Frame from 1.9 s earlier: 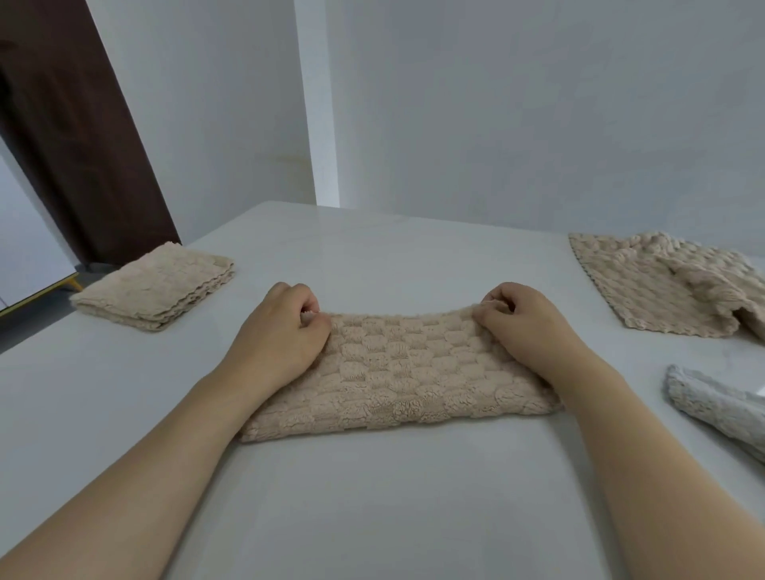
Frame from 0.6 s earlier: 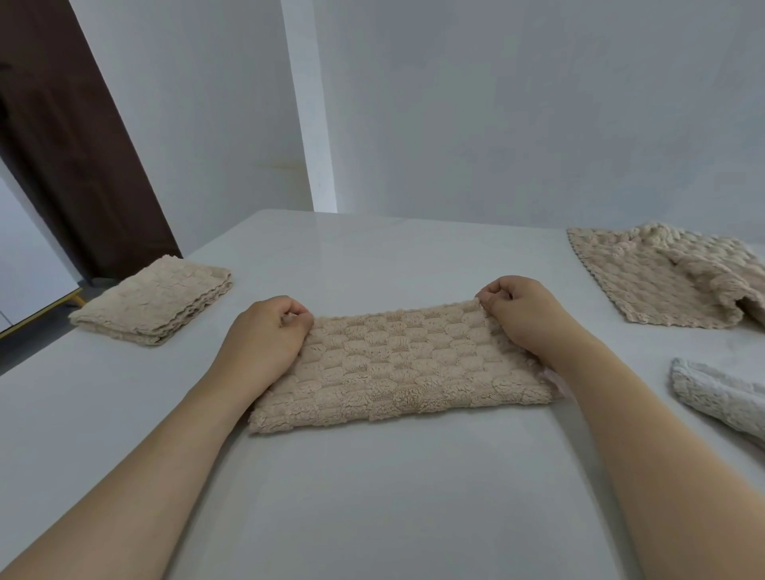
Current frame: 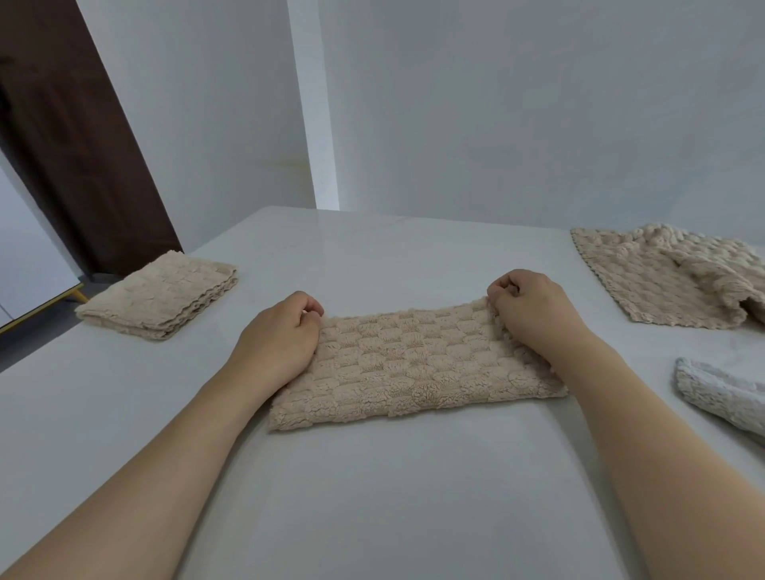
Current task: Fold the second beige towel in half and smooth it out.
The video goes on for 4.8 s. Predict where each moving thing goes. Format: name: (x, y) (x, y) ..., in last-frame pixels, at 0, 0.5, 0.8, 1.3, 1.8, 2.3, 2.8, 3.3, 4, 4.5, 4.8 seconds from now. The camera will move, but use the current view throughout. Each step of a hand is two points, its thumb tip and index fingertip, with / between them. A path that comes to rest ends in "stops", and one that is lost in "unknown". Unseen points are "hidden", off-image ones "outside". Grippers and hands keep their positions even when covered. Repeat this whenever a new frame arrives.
left hand: (311, 309)/(323, 311) (390, 346)/(379, 308) (389, 348)/(378, 308) (389, 348)/(377, 309) (372, 342)/(362, 307) (363, 339)/(353, 306) (408, 332)/(400, 297) (336, 331)/(318, 306) (350, 327)/(339, 299) (341, 326)/(333, 302) (353, 331)/(342, 326)
right hand: (494, 286)/(492, 292) (414, 319)/(412, 295) (414, 320)/(412, 295) (455, 297)/(465, 269) (464, 322)/(464, 295) (432, 348)/(432, 313) (437, 335)/(431, 304) (497, 321)/(499, 294) (469, 328)/(463, 296) (435, 338)/(451, 324) (445, 324)/(449, 310)

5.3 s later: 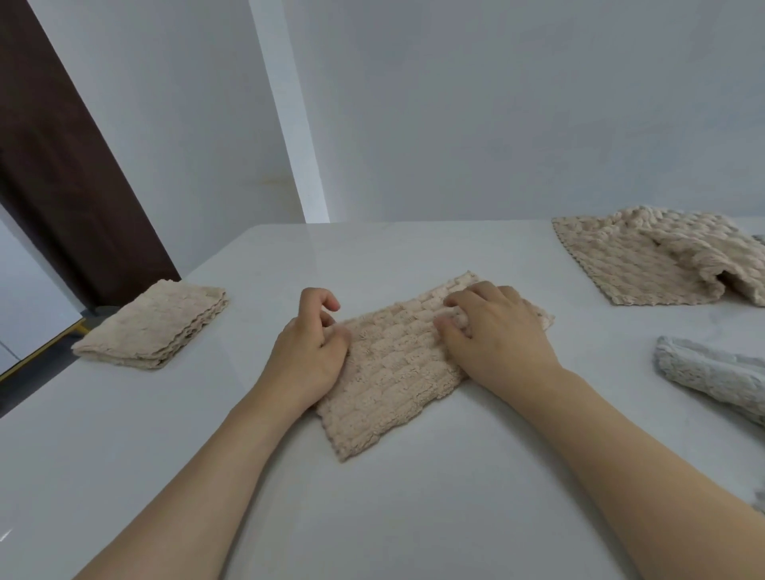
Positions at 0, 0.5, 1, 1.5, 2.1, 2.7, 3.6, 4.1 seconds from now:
beige textured towel, folded: (416, 353) (427, 352) (437, 372) (408, 384) (408, 361) (409, 372) (413, 365) (413, 366)
left hand: (342, 323)/(340, 310) (336, 354)/(370, 332) (371, 344)/(360, 352) (367, 353)/(361, 360) (371, 318)/(369, 321) (360, 312)/(343, 352) (356, 321)/(357, 336) (357, 323)/(357, 338)
right hand: (442, 312)/(444, 297) (458, 322)/(439, 312) (477, 315)/(456, 308) (463, 322)/(440, 336) (428, 317)/(450, 337) (429, 329)/(452, 351) (457, 331)/(448, 324) (441, 336)/(454, 345)

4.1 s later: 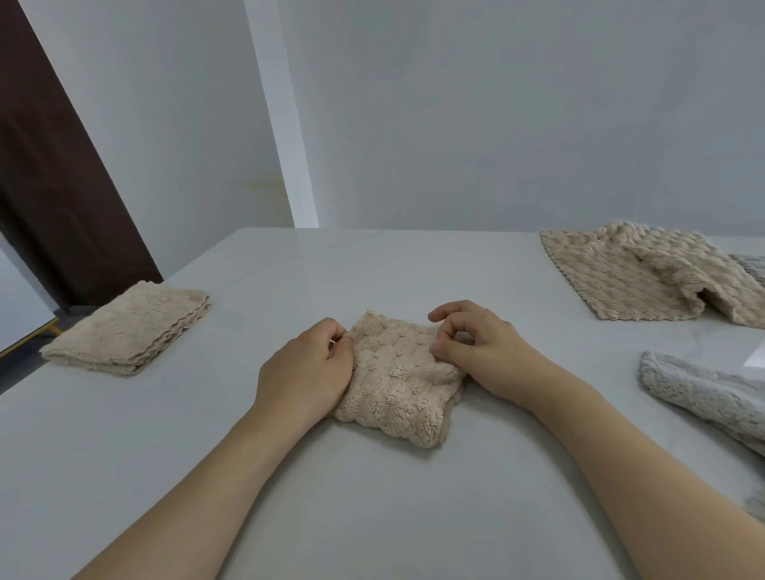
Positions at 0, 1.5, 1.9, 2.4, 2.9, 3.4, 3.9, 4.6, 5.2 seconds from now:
beige textured towel, folded: (400, 377) (422, 379) (421, 379) (422, 382) (424, 383) (426, 372) (425, 360) stops
left hand: (345, 331)/(344, 346) (374, 345)/(368, 349) (366, 341)/(346, 364) (368, 333)/(351, 356) (373, 326)/(365, 352) (363, 336)/(347, 336) (458, 399)/(425, 391) (427, 411)/(419, 384) (418, 435)/(423, 395)
right hand: (429, 347)/(442, 356) (451, 318)/(470, 332) (450, 317)/(466, 339) (445, 331)/(441, 329) (429, 329)/(474, 353) (436, 317)/(478, 344) (440, 315)/(481, 342) stops

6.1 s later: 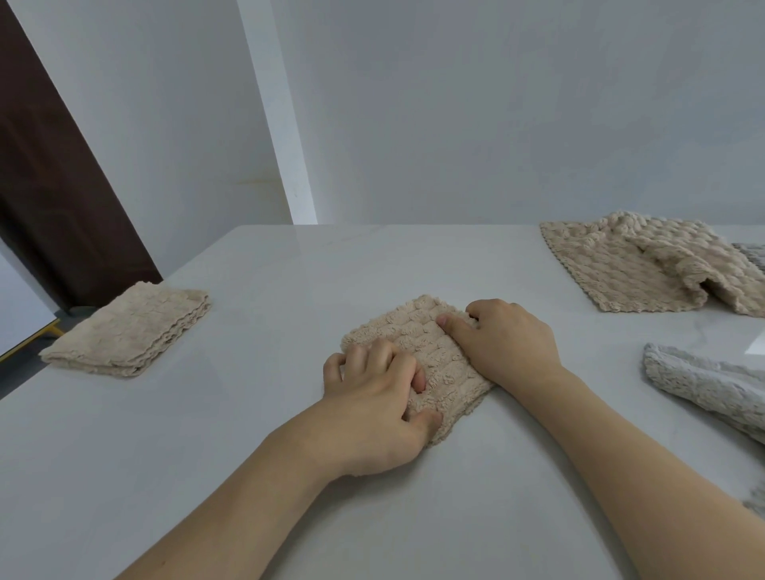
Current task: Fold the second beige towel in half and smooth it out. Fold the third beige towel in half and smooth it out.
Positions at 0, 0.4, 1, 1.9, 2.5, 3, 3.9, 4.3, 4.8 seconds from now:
beige textured towel, folded: (418, 364) (420, 365) (421, 362) (378, 330) (403, 277) (407, 229) (414, 238) stops
beige textured towel, unfolded: (647, 263) (647, 263) (647, 263) (647, 263) (647, 263) (647, 263) (647, 263) (636, 266) (593, 230)
left hand: (433, 402)/(419, 382) (430, 361)/(412, 332) (362, 304)/(358, 297) (318, 302)/(318, 313) (354, 251)/(348, 267) (376, 215)/(375, 223) (490, 251)/(491, 237) (610, 294)/(612, 285) (564, 154)/(569, 174)
right hand: (442, 307)/(483, 337) (447, 300)/(480, 339) (436, 299)/(473, 327) (420, 304)/(411, 299) (444, 261)/(435, 274) (445, 222)/(436, 211) (566, 221)/(552, 214) (648, 271)/(634, 273) (671, 230)/(666, 226)

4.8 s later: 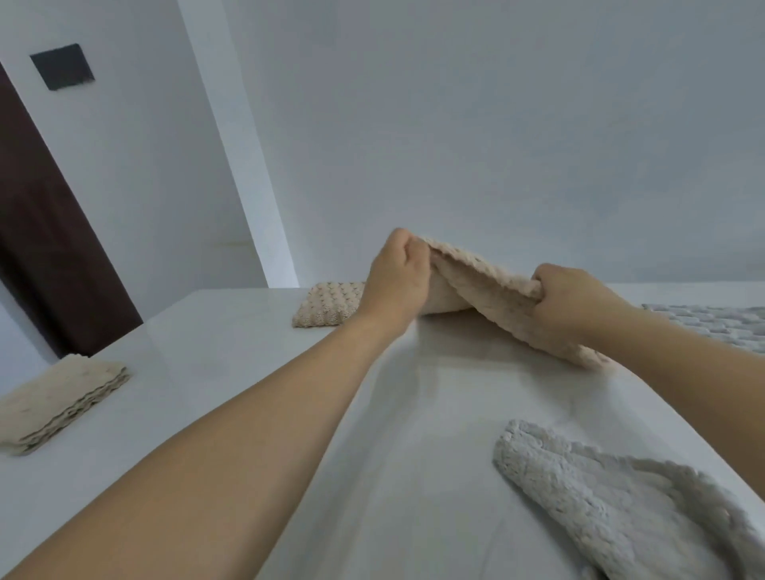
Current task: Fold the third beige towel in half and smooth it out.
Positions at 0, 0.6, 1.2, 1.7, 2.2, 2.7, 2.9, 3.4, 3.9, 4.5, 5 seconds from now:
beige textured towel, unfolded: (493, 297) (281, 359) (282, 510) (285, 477) (273, 480) stops
left hand: (415, 239)/(418, 258) (160, 217)/(188, 240) (176, 398)/(176, 418) (178, 389)/(178, 398) (266, 385)/(276, 363) (271, 393)/(275, 363) (249, 395)/(253, 367) (227, 391)/(231, 360) (259, 440)/(264, 399) (194, 440)/(200, 400) (234, 504)/(241, 443)
right hand: (541, 302)/(538, 297) (315, 249)/(321, 266) (368, 396)/(376, 400) (370, 336)/(380, 338) (304, 385)/(318, 357) (307, 388)/(321, 360) (325, 387)/(342, 356) (327, 381)/(350, 350) (299, 433)/(320, 391) (345, 429)/(368, 387) (280, 500)/(305, 440)

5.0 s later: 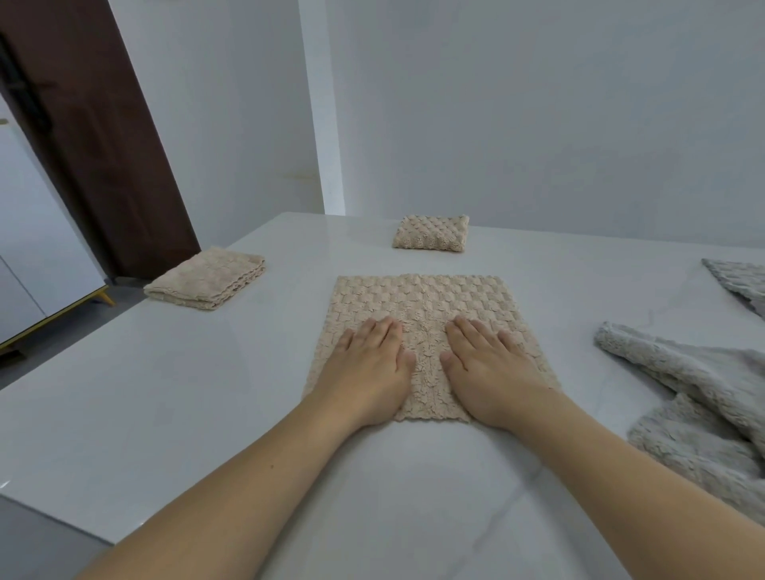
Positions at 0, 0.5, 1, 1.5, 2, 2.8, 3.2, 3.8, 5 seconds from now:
left hand: (409, 348)/(397, 315) (350, 323)/(343, 299) (410, 287)/(404, 271) (381, 289)/(375, 271) (422, 318)/(415, 294) (416, 336)/(406, 309) (394, 354)/(389, 320) (411, 295)/(403, 275) (399, 376)/(385, 329)
right hand: (445, 347)/(449, 317) (488, 322)/(493, 296) (437, 292)/(441, 273) (474, 290)/(480, 272) (441, 315)/(444, 292) (452, 325)/(455, 293) (477, 347)/(479, 316) (442, 291)/(443, 272) (490, 356)/(490, 321)

